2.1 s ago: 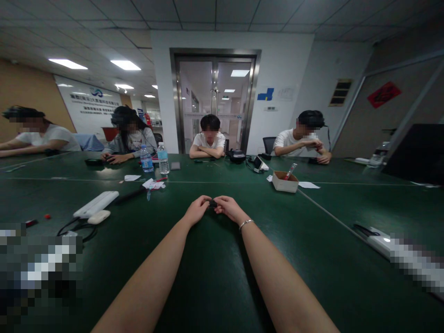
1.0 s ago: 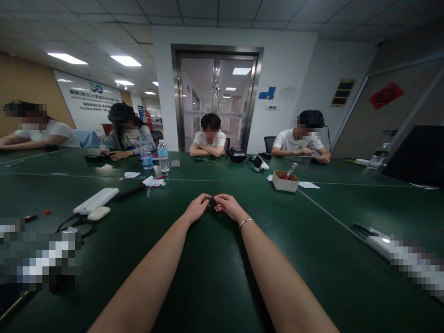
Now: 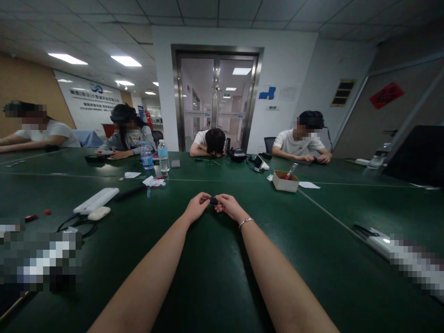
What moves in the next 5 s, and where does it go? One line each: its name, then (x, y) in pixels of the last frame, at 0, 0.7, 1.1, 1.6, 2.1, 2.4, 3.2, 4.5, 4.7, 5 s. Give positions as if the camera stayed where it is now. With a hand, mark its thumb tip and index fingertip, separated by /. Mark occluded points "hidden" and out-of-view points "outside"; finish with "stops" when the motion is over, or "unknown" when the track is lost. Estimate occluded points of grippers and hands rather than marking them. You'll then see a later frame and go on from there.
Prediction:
right hand: (216, 197)/(215, 199) (213, 200)/(214, 196) (212, 201)/(214, 196) (212, 199)/(214, 196) (215, 201)/(219, 191) (214, 200)/(219, 192) (214, 200)/(218, 192) (215, 204)/(214, 196) stops

